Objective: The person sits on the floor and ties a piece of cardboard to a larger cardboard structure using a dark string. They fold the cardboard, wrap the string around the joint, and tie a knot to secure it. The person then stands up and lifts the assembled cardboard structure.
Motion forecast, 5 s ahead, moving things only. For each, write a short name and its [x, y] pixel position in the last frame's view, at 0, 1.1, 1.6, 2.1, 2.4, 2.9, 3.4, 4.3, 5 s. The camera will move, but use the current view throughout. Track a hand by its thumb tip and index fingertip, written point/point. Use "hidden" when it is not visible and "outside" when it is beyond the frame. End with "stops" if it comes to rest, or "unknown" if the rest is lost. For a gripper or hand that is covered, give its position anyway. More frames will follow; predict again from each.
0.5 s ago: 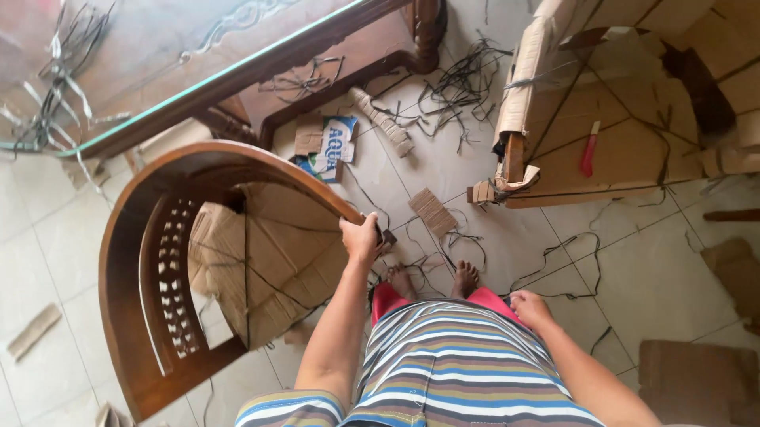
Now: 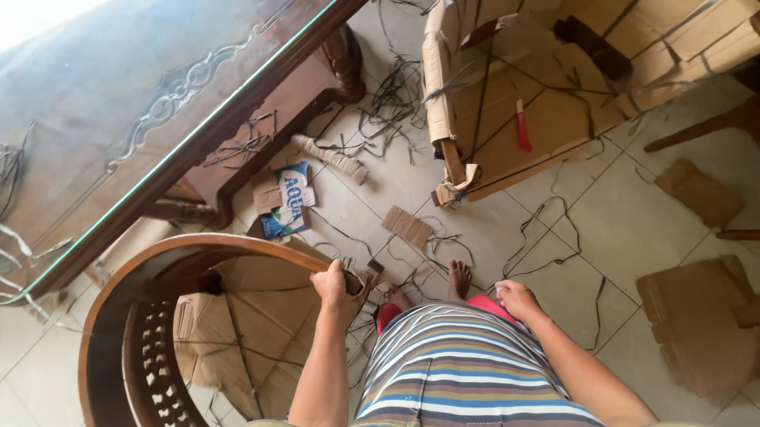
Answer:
wooden armchair with curved carved back: [214, 338] [240, 314] [248, 282] stops
cardboard-wrapped armchair tied with dark string: [552, 83] [552, 83] [552, 83] [546, 59] [546, 50] [541, 59] [543, 66] [556, 46] [565, 49]
left hand: [347, 264]/[327, 270] [331, 256]/[306, 271] [385, 186]/[362, 178] [452, 124]/[430, 121] [452, 119]/[433, 124] [451, 118]/[438, 133] [461, 124]/[452, 137] [461, 129]/[447, 139] [465, 140]/[452, 147]
right hand: [499, 293]/[495, 286] [544, 270]/[536, 267] [545, 209]/[539, 209] [541, 159]/[536, 161] [558, 151]/[552, 154] [705, 6]/outside [708, 24]/[744, 0] [565, 201]/[563, 206] [554, 218]/[551, 218]

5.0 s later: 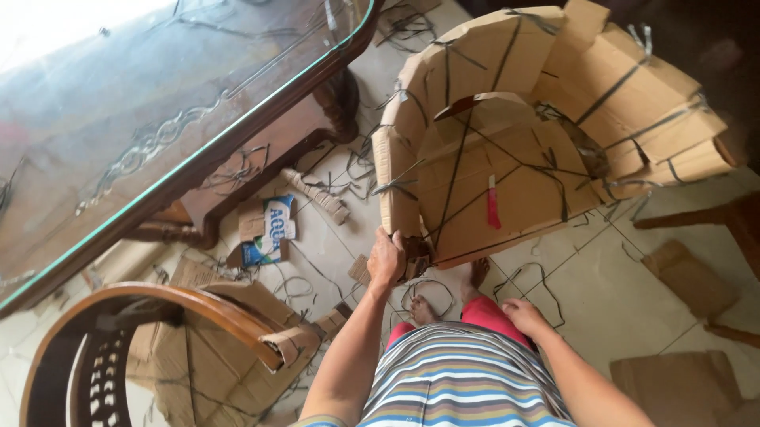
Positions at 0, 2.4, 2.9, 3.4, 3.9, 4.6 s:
cardboard-wrapped armchair tied with dark string: [517, 148] [551, 155] [543, 139] [545, 141] [550, 149] [565, 120]
left hand: [398, 232]/[390, 233] [438, 210]/[426, 220] [441, 214]/[426, 223] [408, 254]/[401, 254] [440, 228]/[415, 212] [441, 209]/[421, 201]
right hand: [500, 307]/[501, 303] [740, 194]/[743, 180] [625, 255]/[629, 246] [492, 320]/[489, 318] [500, 331]/[502, 327] [530, 246]/[531, 243]

